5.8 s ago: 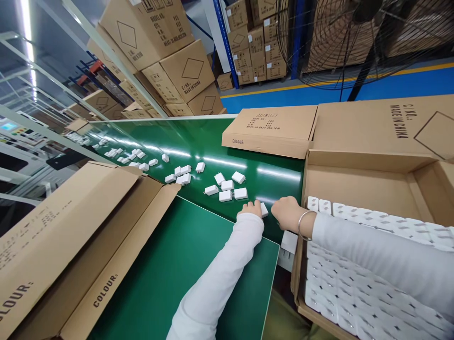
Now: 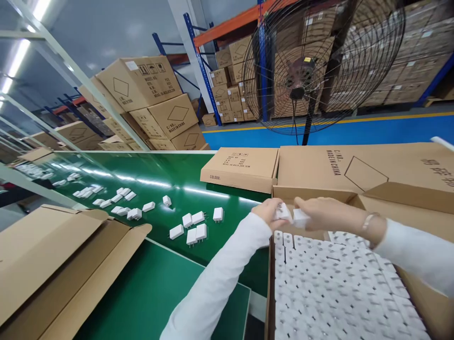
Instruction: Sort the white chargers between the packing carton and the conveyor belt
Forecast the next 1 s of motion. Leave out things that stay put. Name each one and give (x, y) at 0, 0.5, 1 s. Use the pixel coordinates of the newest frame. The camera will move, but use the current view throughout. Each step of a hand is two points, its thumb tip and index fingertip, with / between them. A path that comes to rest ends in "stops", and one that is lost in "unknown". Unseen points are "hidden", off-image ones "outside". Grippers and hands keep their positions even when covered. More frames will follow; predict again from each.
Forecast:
bunch of white chargers: (283, 213) (266, 232) (250, 249)
left hand: (287, 224)/(281, 206) (279, 212)/(284, 212) (249, 257)/(253, 248)
right hand: (310, 226)/(300, 216) (310, 212)/(315, 223) (243, 227)/(245, 220)

